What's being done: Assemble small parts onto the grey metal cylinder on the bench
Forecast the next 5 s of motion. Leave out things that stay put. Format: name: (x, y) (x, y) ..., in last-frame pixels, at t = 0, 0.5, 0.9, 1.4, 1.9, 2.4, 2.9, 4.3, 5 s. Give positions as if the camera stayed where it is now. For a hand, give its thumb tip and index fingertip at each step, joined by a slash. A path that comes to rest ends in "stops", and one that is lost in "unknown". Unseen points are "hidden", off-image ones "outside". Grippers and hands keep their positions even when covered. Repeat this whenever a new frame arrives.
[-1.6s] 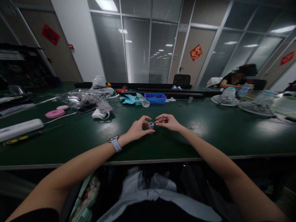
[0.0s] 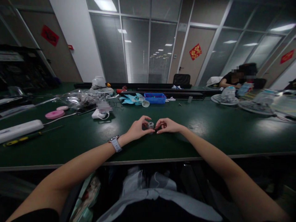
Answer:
right hand: (158, 134)/(156, 128) (152, 122)/(153, 119) (152, 122)/(153, 118) (152, 121)/(154, 116) (156, 121)/(158, 116) (157, 129)/(157, 125) (151, 123)/(153, 120) (157, 129)/(155, 122) (152, 121)/(153, 116)

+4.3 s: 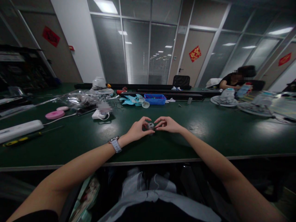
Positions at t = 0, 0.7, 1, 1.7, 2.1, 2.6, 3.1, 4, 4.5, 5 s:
right hand: (157, 130)/(155, 123) (152, 121)/(153, 117) (150, 125)/(151, 118) (159, 135)/(156, 128) (157, 128)/(155, 121) (152, 125)/(152, 118) (154, 119)/(154, 116) (159, 133)/(154, 126) (155, 124)/(154, 116) (150, 124)/(151, 118)

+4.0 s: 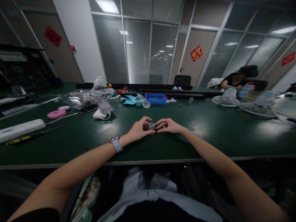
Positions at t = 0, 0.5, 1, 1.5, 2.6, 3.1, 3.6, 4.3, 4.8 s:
right hand: (159, 133)/(155, 126) (155, 124)/(155, 116) (151, 124)/(151, 118) (153, 121)/(154, 116) (158, 130)/(156, 123) (152, 124)/(152, 120) (152, 125)/(152, 121) (151, 125)/(150, 119) (157, 127)/(156, 123)

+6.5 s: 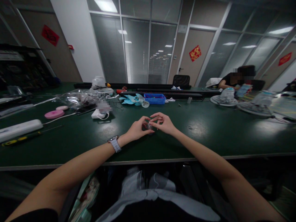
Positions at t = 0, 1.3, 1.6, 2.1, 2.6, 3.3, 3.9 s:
right hand: (151, 124)/(151, 117) (154, 122)/(154, 115) (151, 123)/(151, 118) (153, 119)/(152, 117) (154, 118)/(154, 115) (154, 126)/(153, 120) (154, 119)/(155, 114)

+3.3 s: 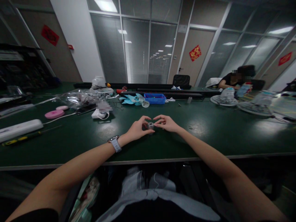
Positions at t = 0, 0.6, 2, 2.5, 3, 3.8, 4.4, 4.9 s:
right hand: (155, 126)/(153, 120) (155, 119)/(155, 113) (152, 122)/(152, 115) (156, 131)/(154, 126) (155, 121)/(155, 116) (151, 122)/(151, 118) (151, 123)/(152, 119) (159, 132)/(165, 128)

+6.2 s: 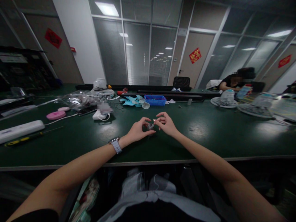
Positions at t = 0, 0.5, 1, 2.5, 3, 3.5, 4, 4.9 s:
left hand: (154, 133)/(151, 121) (152, 125)/(150, 120) (145, 124)/(143, 120) (151, 124)/(151, 120) (151, 124)/(151, 120) (149, 123)/(148, 119) (150, 122)/(147, 117) (147, 123)/(145, 119)
right hand: (154, 121)/(158, 117) (153, 135)/(150, 127) (150, 135)/(149, 128) stops

